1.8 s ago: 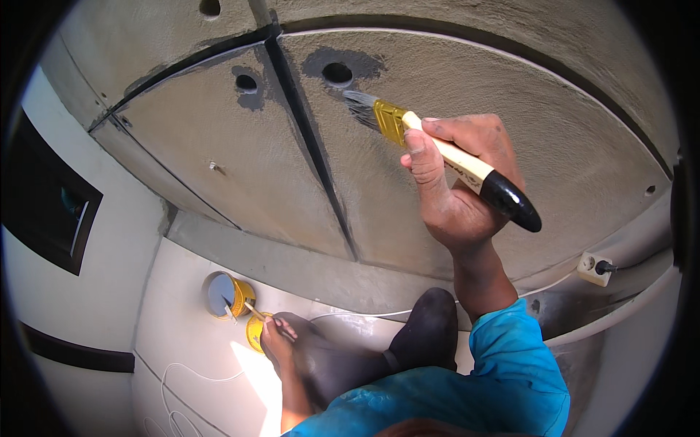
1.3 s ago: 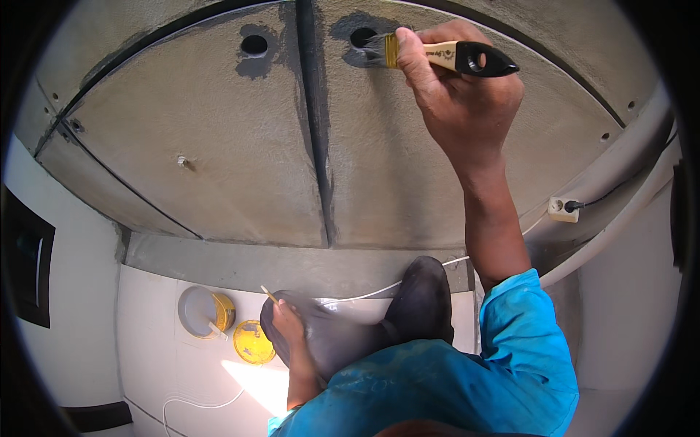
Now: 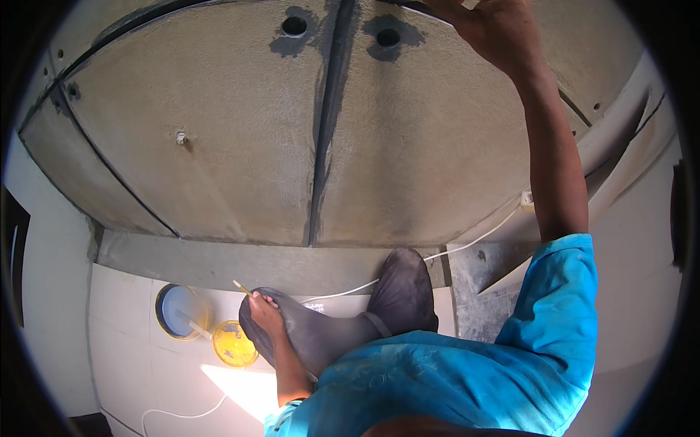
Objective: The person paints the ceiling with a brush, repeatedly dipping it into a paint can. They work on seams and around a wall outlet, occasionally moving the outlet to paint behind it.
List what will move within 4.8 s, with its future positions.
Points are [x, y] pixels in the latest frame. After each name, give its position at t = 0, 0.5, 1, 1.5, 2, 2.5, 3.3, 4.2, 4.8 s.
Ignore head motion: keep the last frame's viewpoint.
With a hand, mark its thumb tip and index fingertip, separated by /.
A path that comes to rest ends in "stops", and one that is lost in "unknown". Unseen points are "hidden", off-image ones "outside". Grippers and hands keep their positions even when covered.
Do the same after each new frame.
wide paintbrush with black-tipped handle: [426, 39] [398, 43] [541, 64] [487, 31] [406, 1] outside outside outside outside
right hand: outside [405, 46]/[402, 43] [540, 59]/[543, 52] outside outside outside outside outside outside

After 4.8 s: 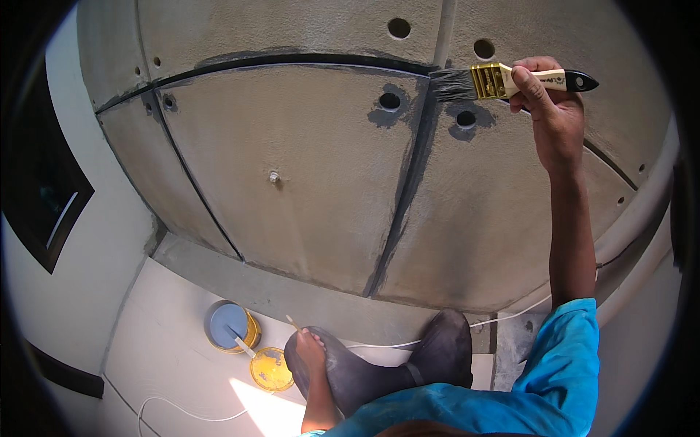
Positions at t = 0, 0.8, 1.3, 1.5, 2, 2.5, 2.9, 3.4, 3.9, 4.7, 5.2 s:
wide paintbrush with black-tipped handle: [514, 81] [233, 301] [231, 312] [228, 305] [276, 287] [595, 209] [619, 215] [627, 212] [618, 204] [525, 147] [558, 143]
thin wooden paintbrush: [295, 326] [298, 351] [294, 359] [294, 358] [268, 351] [278, 328] [281, 316] [284, 315] [280, 315] [289, 324] [284, 321]
left hand: [302, 329]/[311, 333] [301, 350]/[312, 348] [302, 359]/[313, 357] [300, 358]/[313, 358] [273, 350]/[293, 353] [283, 326]/[292, 331] [286, 318]/[292, 323] [287, 316]/[296, 323] [287, 317]/[293, 321] [293, 323]/[299, 327] [290, 323]/[298, 328]
right hand: [515, 77]/[508, 74] [234, 307]/[235, 299] [229, 315]/[231, 306] [228, 314]/[228, 306] [285, 280]/[282, 284] [597, 218]/[596, 216] [621, 221]/[617, 219] [629, 214]/[627, 214] [622, 202]/[618, 201] [526, 140]/[524, 144] [602, 138]/[604, 156]

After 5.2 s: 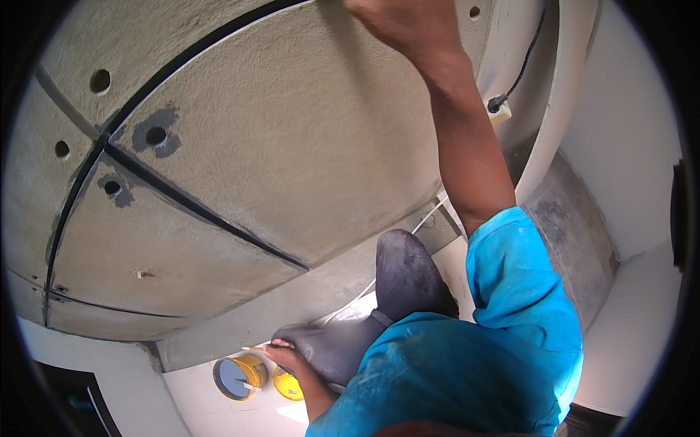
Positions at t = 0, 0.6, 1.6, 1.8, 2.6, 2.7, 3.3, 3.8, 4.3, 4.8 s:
wide paintbrush with black-tipped handle: [248, 46] outside [261, 12] [248, 29] [209, 54] [166, 94] [101, 137] [96, 132] [254, 16] outside
right hand: outside outside [236, 15]/[282, 17] [241, 23]/[273, 23] [196, 77]/[185, 64] [168, 87]/[163, 75] [107, 134]/[100, 134] [100, 133]/[93, 129] [253, 23]/[247, 10] outside

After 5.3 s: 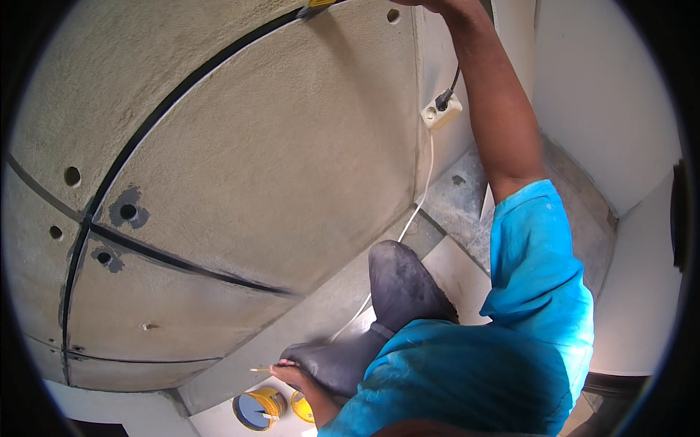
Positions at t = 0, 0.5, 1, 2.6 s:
wide paintbrush with black-tipped handle: [319, 5] [372, 9] [409, 16] [323, 17]
right hand: outside outside [406, 2]/[407, 12] [313, 23]/[332, 40]

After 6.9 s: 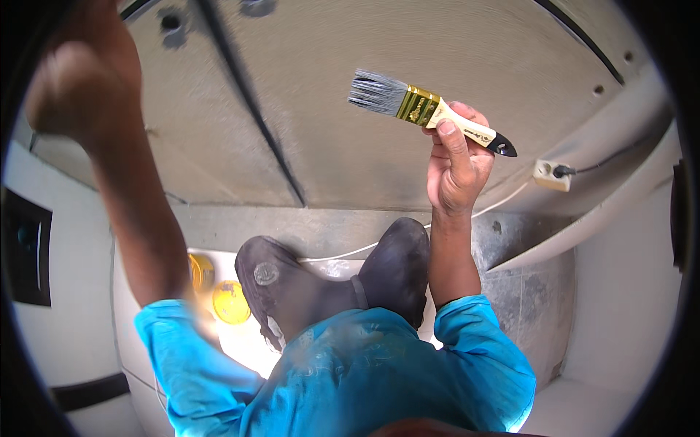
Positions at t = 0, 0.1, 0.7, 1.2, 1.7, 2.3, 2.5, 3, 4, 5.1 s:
wide paintbrush with black-tipped handle: [435, 114] [337, 117] [159, 278] [170, 276] [178, 263] [182, 239] [210, 229] [551, 145] [626, 115] [626, 107]
thin wooden paintbrush: hidden [70, 257] [282, 294] [279, 301] [285, 303] [276, 304] [270, 307] [246, 296] [179, 258] [183, 262]
left hand: [28, 162]/[60, 129] [102, 232]/[124, 223] [275, 293]/[274, 306] [270, 301]/[269, 312] [271, 300]/[270, 313] [264, 295]/[265, 303] [261, 297]/[260, 307] [244, 335]/[227, 340] [178, 279]/[166, 274] [193, 284]/[170, 284]
right hand: [438, 121]/[444, 100] [350, 128]/[354, 103] [161, 282]/[157, 273] [171, 282]/[169, 273] [173, 265]/[175, 264] [185, 229]/[180, 240] [217, 211]/[212, 222] [556, 161]/[551, 142] [617, 106]/[629, 106] [620, 89]/[629, 92]

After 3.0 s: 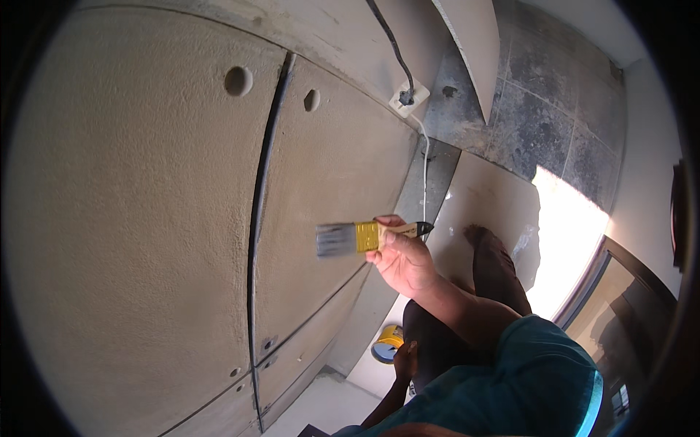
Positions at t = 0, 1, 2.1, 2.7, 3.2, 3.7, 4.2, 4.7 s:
wide paintbrush with black-tipped handle: [376, 236] [367, 104] [356, 84] [392, 104] [352, 109] [347, 106] [332, 113] [349, 101]
thin wooden paintbrush: [404, 318] [362, 346] [364, 348] [363, 350] [366, 351] [365, 350] stops
left hand: [414, 340]/[413, 347] [371, 353]/[366, 356] [375, 350]/[370, 358] [375, 352]/[370, 359] [374, 355]/[368, 362] [371, 352]/[368, 356] [368, 358]/[366, 359] [370, 350]/[368, 356]
right hand: [389, 234]/[376, 218] [353, 112]/[353, 85] [326, 86]/[330, 68] [371, 102]/[375, 86] [339, 101]/[337, 91] [327, 105]/[331, 92] [306, 101]/[330, 78] [313, 93]/[334, 73]

